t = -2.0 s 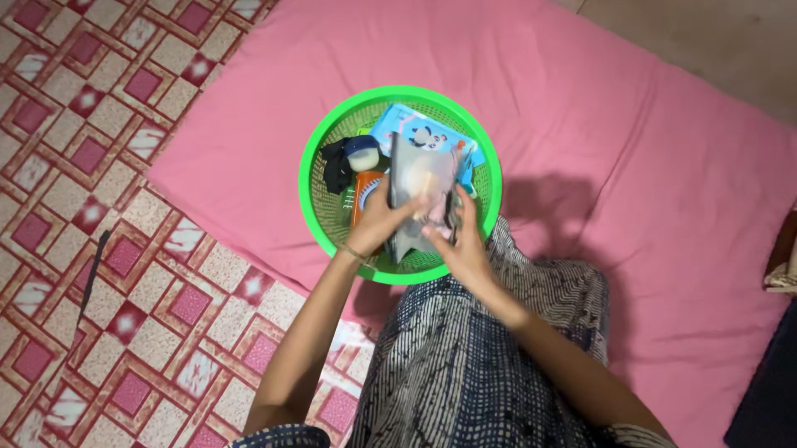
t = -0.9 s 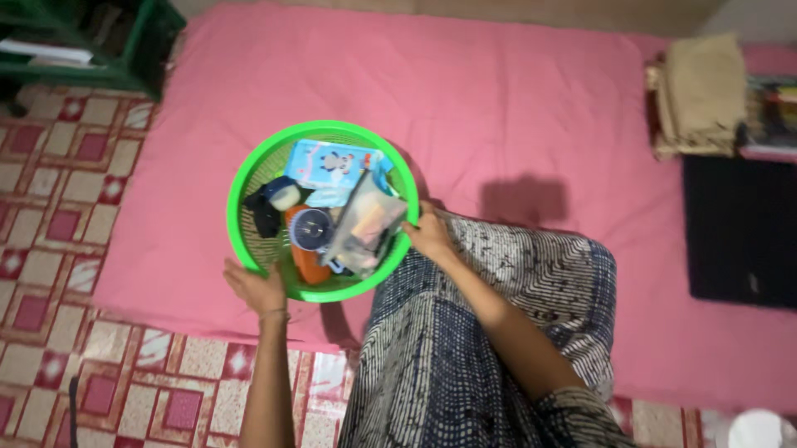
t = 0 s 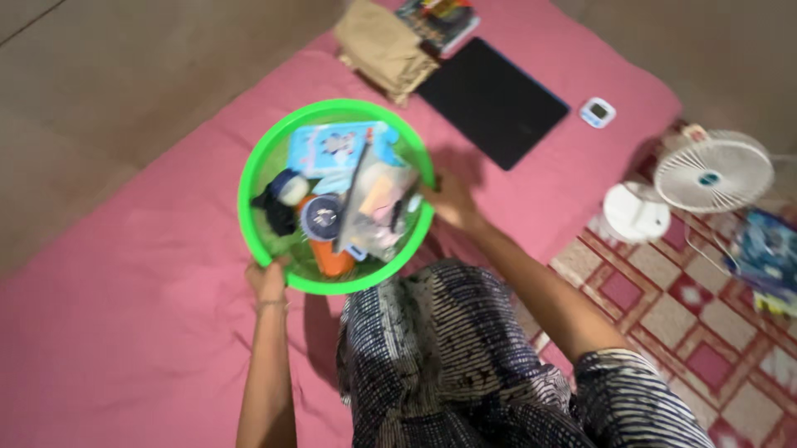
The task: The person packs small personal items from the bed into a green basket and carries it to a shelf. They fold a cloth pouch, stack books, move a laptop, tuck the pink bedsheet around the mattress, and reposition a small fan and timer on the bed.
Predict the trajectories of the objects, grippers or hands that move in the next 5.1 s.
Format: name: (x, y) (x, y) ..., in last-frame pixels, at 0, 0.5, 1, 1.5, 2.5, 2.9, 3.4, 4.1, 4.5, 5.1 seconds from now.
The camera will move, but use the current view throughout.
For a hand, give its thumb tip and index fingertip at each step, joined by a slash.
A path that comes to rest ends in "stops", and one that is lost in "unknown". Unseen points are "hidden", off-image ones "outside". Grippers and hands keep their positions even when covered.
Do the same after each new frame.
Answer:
green plastic basket: (336, 197) (556, 237) (541, 238) (538, 245) outside outside hidden hidden hidden outside
left hand: (286, 249)/(277, 237) (478, 209)/(482, 184) (470, 195)/(466, 186) (452, 212)/(450, 210) (525, 265)/(542, 250) (762, 411)/(781, 391) outside outside outside outside
right hand: (416, 188)/(420, 175) (618, 299)/(627, 312) (587, 310)/(602, 318) (602, 313)/(610, 308) outside outside outside outside outside outside

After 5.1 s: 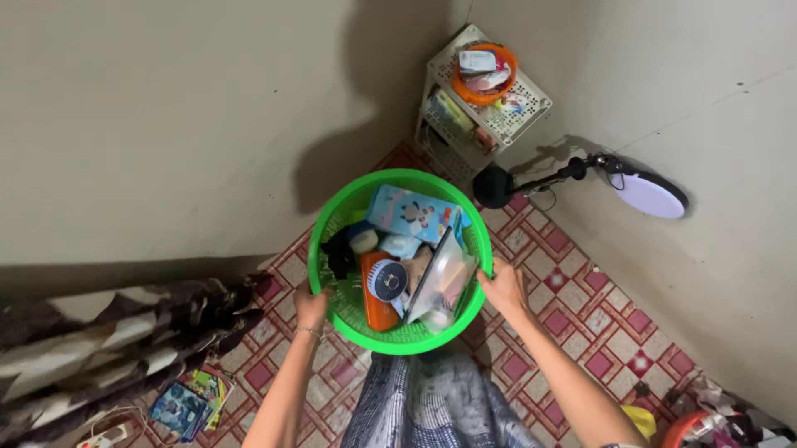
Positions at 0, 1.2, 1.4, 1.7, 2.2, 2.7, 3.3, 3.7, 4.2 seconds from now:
green plastic basket: (400, 261) (397, 185) (397, 186) (400, 181) (400, 181) (400, 181) (400, 181) (400, 181) hidden
left hand: (329, 290)/(321, 273) (361, 217)/(354, 206) (362, 219)/(347, 206) (371, 231)/(344, 208) (390, 258)/(368, 239) (395, 250)/(368, 237) (299, 380)/(249, 391) outside outside
right hand: (480, 271)/(484, 264) (443, 206)/(449, 202) (444, 209)/(452, 203) (445, 222)/(456, 188) (446, 253)/(445, 219) (427, 221)/(426, 181) (309, 335)/(269, 308) (248, 429)/(182, 439) outside

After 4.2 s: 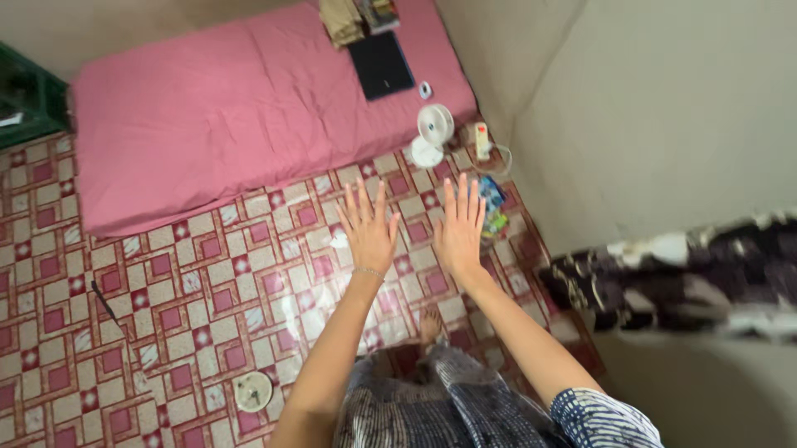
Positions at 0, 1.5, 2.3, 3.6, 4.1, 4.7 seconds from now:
folded beige cloth with brown trim: (341, 20) (341, 20) (341, 20) (341, 20) (342, 41) (335, 50)
left hand: (398, 213)/(381, 181) (323, 87)/(306, 62) (326, 60)/(314, 41) (335, 64)/(333, 39) (348, 62)/(336, 48) (337, 72)/(329, 80)
right hand: (438, 223)/(450, 181) (370, 77)/(372, 35) (363, 54)/(366, 22) (356, 71)/(371, 52) (349, 72)/(369, 62) (349, 86)/(366, 75)

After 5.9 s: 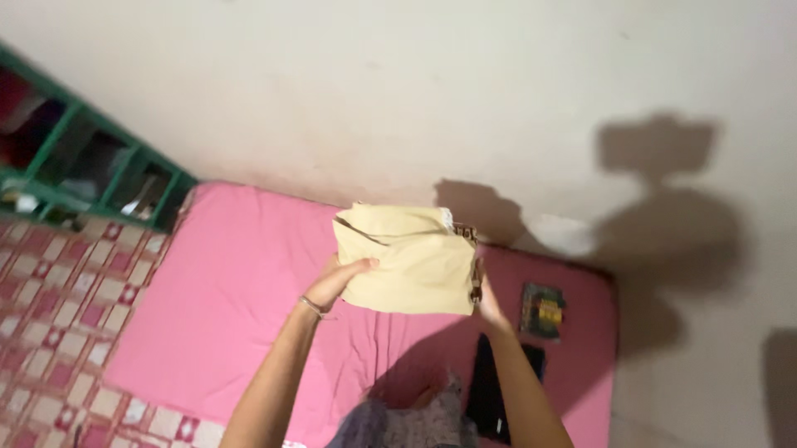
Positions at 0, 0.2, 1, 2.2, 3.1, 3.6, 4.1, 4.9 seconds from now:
folded beige cloth with brown trim: (406, 259) (365, 247) (97, 363) outside outside outside (1, 80) (43, 100)
left hand: (372, 264)/(378, 251) (328, 259)/(334, 242) (105, 370)/(121, 349) outside outside outside/(4, 132) (60, 134)/(76, 142) (56, 144)/(76, 159)
right hand: (482, 259)/(461, 255) (463, 226)/(437, 234) (183, 298)/(191, 229) (18, 205)/(33, 174) outside/(5, 60) outside (50, 55)/(39, 26) (84, 87)/(108, 75)

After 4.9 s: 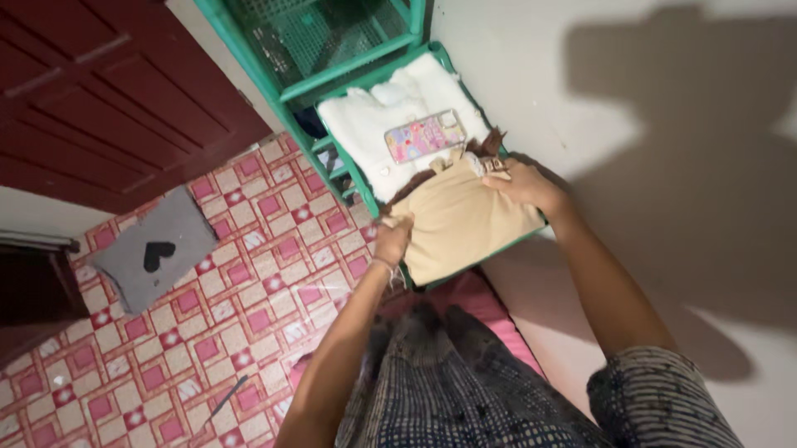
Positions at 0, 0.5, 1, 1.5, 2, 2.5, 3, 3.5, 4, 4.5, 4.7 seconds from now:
folded beige cloth with brown trim: (463, 214) (459, 221) (459, 221) (459, 221) (459, 221) (458, 215) (459, 216) (457, 211) (455, 212) (433, 220) (433, 220)
left hand: (416, 207)/(413, 219) (411, 175)/(395, 138) (403, 163)/(371, 174) (391, 158)/(350, 142) (395, 213)/(356, 200) (428, 206)/(408, 192) (431, 202)/(410, 190) (466, 239)/(461, 215) (466, 229)/(466, 198) (439, 289)/(463, 257) (444, 273)/(470, 244)
right hand: (482, 180)/(501, 166) (484, 140)/(494, 125) (451, 128)/(480, 131) (448, 127)/(465, 121) (483, 160)/(501, 137) (479, 184)/(491, 159) (481, 177)/(491, 155) (461, 218)/(461, 187) (460, 205)/(465, 174) (463, 264)/(485, 242) (455, 281)/(480, 259)

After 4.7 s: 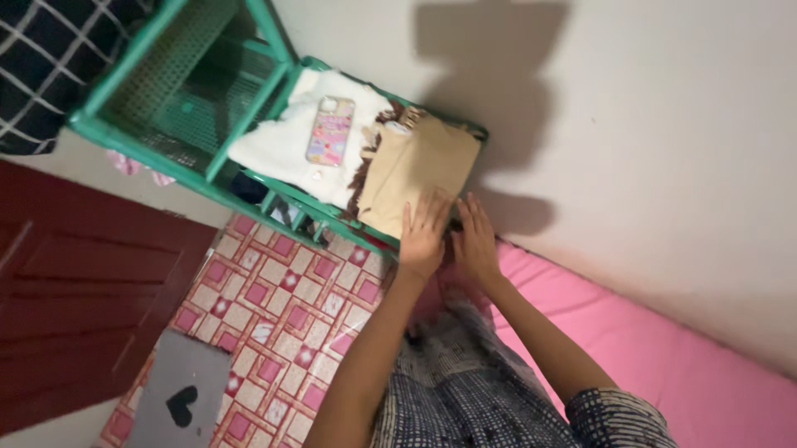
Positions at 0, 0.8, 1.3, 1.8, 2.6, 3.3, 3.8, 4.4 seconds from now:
left hand: (442, 234)/(446, 195) (520, 356)/(544, 316) (592, 446)/(632, 416) outside outside outside outside outside/(733, 442)
right hand: (455, 234)/(462, 201) (550, 373)/(599, 367) outside outside outside outside outside outside

